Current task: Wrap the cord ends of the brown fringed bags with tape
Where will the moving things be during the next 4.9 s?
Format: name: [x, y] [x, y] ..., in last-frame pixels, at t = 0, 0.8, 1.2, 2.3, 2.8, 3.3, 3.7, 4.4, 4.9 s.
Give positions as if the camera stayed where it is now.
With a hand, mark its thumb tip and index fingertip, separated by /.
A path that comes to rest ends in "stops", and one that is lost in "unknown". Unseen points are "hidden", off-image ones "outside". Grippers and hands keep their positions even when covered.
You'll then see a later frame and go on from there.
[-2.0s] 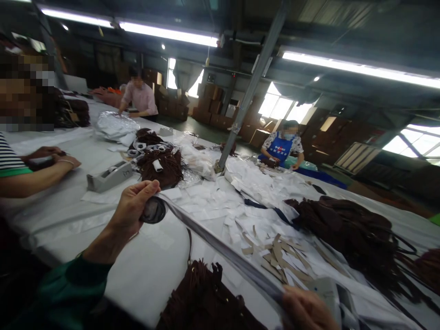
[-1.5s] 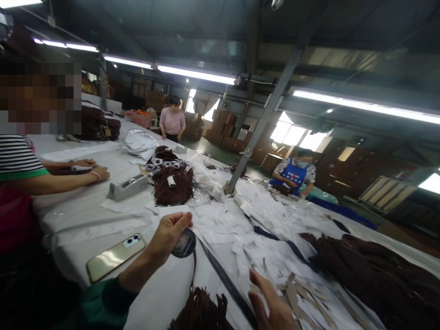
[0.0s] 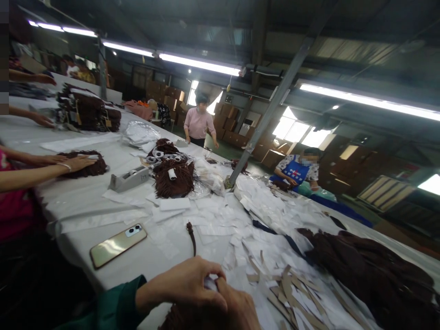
plastic-wrapped bag strap: [212, 287] [217, 302] [216, 288] hidden hidden [201, 306] [201, 300] [203, 316] [198, 310]
left hand: [228, 303]/[219, 275] [228, 275]/[225, 275] [230, 307]/[230, 283] [227, 283]/[221, 278] [215, 296]/[213, 291] [215, 302]/[215, 296] [213, 308]/[216, 301] outside/[221, 297] outside/[218, 318]
right hand: [208, 292]/[213, 288] [209, 303]/[212, 292] [213, 306]/[210, 299] unknown

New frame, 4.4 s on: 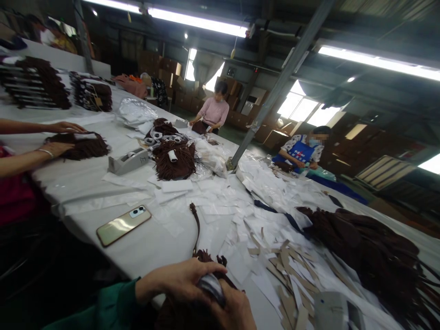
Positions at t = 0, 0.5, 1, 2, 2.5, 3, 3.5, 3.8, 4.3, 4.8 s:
plastic-wrapped bag strap: [211, 288] [206, 283] [203, 258] [224, 278] [216, 290] [216, 303] [218, 315] [225, 303] [219, 290] [219, 288]
left hand: [211, 305]/[229, 273] [219, 305]/[226, 292] [211, 229]/[207, 237] [238, 279]/[235, 272] [215, 240]/[223, 249] [221, 302]/[225, 303] [226, 303]/[223, 317] [222, 282]/[218, 293] [212, 268]/[211, 284] unknown
right hand: [208, 294]/[209, 287] [210, 305]/[205, 293] [232, 284]/[230, 281] [240, 269]/[230, 261] [219, 295]/[218, 276] [218, 315]/[224, 306] [214, 320]/[224, 316] [273, 312]/[274, 310] [301, 325]/outside [308, 329]/outside

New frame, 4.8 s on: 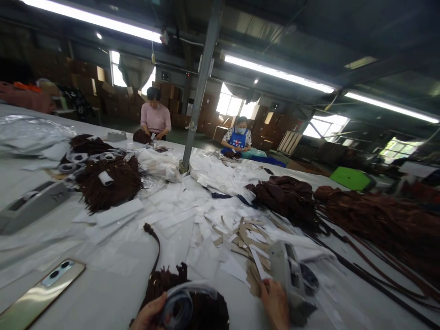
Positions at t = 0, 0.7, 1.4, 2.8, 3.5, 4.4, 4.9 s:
plastic-wrapped bag strap: [183, 300] [183, 297] [184, 299] [187, 327] [182, 328] outside [188, 320]
white and tan paper strip: [258, 267] [190, 305] [180, 288] [191, 314] [185, 313] [190, 300] [192, 311]
right hand: [264, 282]/[262, 284] [193, 303]/[192, 314] [185, 312]/[179, 313] [194, 310]/[191, 314] outside/[184, 315] [192, 326]/[186, 319] [199, 305]/[197, 277]

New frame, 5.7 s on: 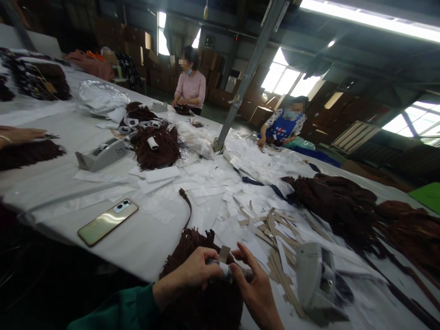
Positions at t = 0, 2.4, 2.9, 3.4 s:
white and tan paper strip: [224, 262] hidden [221, 264] [224, 271]
right hand: [234, 261]/[237, 243] outside [264, 299]/[256, 303] [225, 274]/[222, 287]

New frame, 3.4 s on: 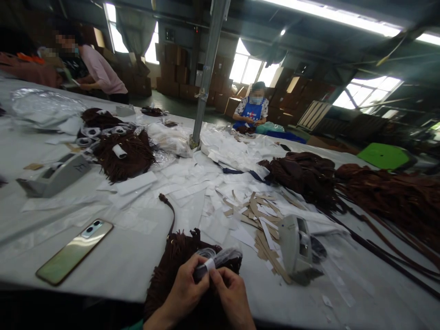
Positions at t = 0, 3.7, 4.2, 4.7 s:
plastic-wrapped bag strap: [208, 263] [256, 271] stops
brown fringed bag: [192, 286] [204, 272] [205, 271] [205, 269]
white and tan paper strip: [210, 266] [266, 275] stops
left hand: [211, 270]/[211, 270] [220, 272]/[217, 276] unknown
right hand: [211, 268]/[211, 281] [279, 284]/[271, 281] unknown

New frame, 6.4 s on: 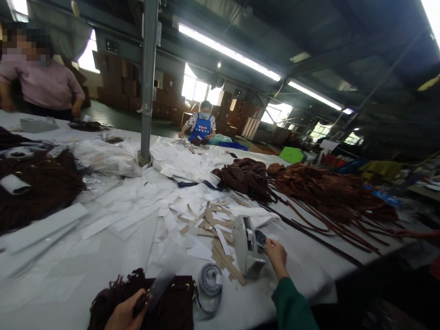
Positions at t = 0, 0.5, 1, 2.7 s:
clear plastic sleeve: [160, 287] [157, 287] [154, 286] [155, 278]
right hand: [266, 237]/[266, 242] [263, 238]/[266, 244] [268, 230]/[266, 242] [263, 248]/[258, 261]

